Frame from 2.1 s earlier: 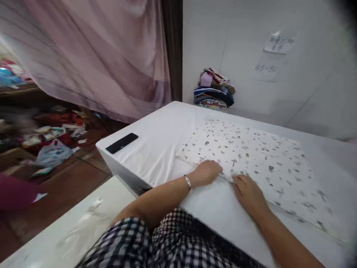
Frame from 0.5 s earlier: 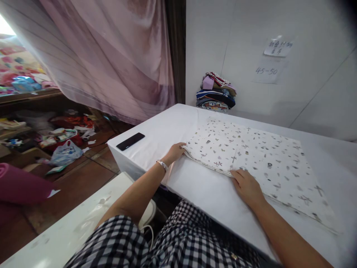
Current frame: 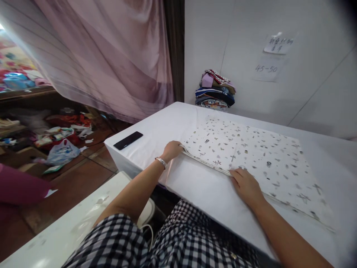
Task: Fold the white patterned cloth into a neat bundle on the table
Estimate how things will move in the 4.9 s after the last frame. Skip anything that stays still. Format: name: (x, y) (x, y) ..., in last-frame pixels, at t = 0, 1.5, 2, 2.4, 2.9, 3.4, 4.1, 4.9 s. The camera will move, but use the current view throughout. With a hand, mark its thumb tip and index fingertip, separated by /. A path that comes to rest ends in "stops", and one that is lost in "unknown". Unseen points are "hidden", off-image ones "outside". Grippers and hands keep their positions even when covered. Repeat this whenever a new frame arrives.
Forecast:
left hand: (180, 149)/(183, 149) (194, 157)/(197, 159) (195, 159)/(197, 158) (196, 161)/(198, 158) (195, 155)/(197, 156) (205, 163)/(206, 163) (205, 164)/(207, 164) (206, 165)/(206, 168)
right hand: (233, 177)/(229, 173) (221, 171)/(217, 170) (224, 174)/(217, 171) (223, 171)/(217, 167) (224, 171)/(217, 166) (224, 171)/(217, 169) (220, 171)/(217, 169) (220, 173)/(217, 174)

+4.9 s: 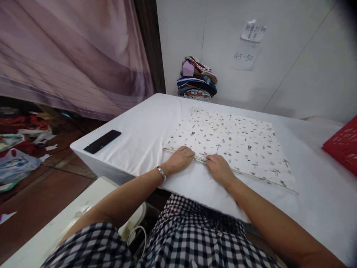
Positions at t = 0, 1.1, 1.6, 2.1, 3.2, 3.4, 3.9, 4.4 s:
left hand: (193, 158)/(194, 160) (195, 159)/(196, 158) (170, 151)/(173, 149) (163, 148)/(165, 145) (160, 149)/(162, 147) (160, 150)/(164, 147) (166, 151)/(173, 147) (171, 151)/(175, 151)
right hand: (207, 163)/(205, 165) (202, 161)/(200, 158) (200, 160)/(200, 162) (200, 160)/(199, 162) (200, 160)/(199, 162) stops

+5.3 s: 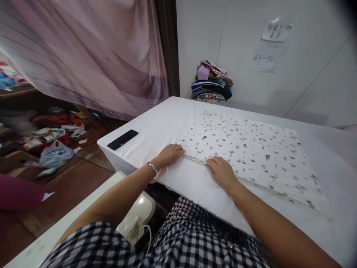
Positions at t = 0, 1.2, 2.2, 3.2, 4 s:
right hand: (212, 165)/(207, 164) (211, 164)/(207, 162) (210, 164)/(208, 162) (211, 165)/(208, 163) (203, 163)/(201, 163)

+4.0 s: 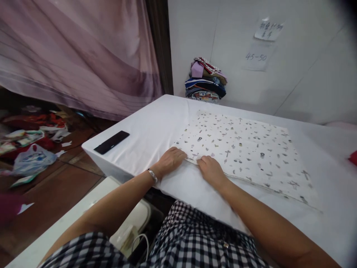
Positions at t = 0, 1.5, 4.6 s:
white patterned cloth: (244, 149) (227, 141) (241, 147)
left hand: (183, 159)/(185, 159) (178, 158)/(183, 156) (185, 146)/(180, 144)
right hand: (200, 164)/(198, 164) (306, 193)/(317, 203) (213, 170)/(210, 156)

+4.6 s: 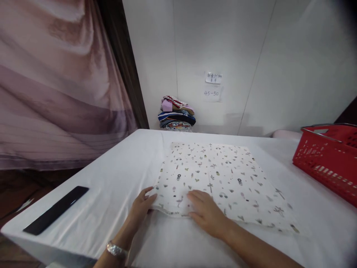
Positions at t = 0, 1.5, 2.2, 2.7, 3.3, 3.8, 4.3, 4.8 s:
white patterned cloth: (213, 179) (239, 176) (244, 173) (242, 174) (242, 176) (246, 176) stops
left hand: (158, 192)/(155, 188) (216, 191)/(218, 188) (237, 209)/(241, 204) (237, 211)/(240, 208) (237, 211)/(239, 207) (233, 212)/(237, 207) (235, 208)/(235, 207) (232, 203)/(233, 204)
right hand: (191, 214)/(186, 197) (279, 202)/(283, 204) (289, 201)/(299, 207) (298, 218)/(306, 224) (301, 222)/(302, 223) (305, 213)/(308, 210) (306, 207)/(309, 206) (303, 199)/(309, 200)

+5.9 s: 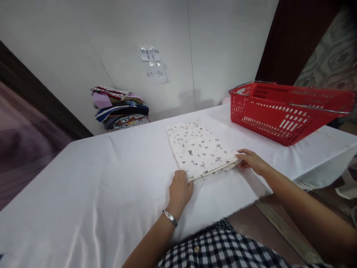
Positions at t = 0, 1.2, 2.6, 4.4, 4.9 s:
white patterned cloth: (199, 149) (176, 161) (162, 179) (152, 140) (173, 144)
left hand: (187, 182)/(186, 175) (175, 205)/(185, 192) (124, 241)/(136, 221) (97, 127)/(95, 124) (133, 167)/(134, 163)
right hand: (235, 155)/(236, 153) (181, 207)/(178, 199) (211, 150)/(215, 150) (208, 104)/(210, 102) (220, 136)/(221, 134)

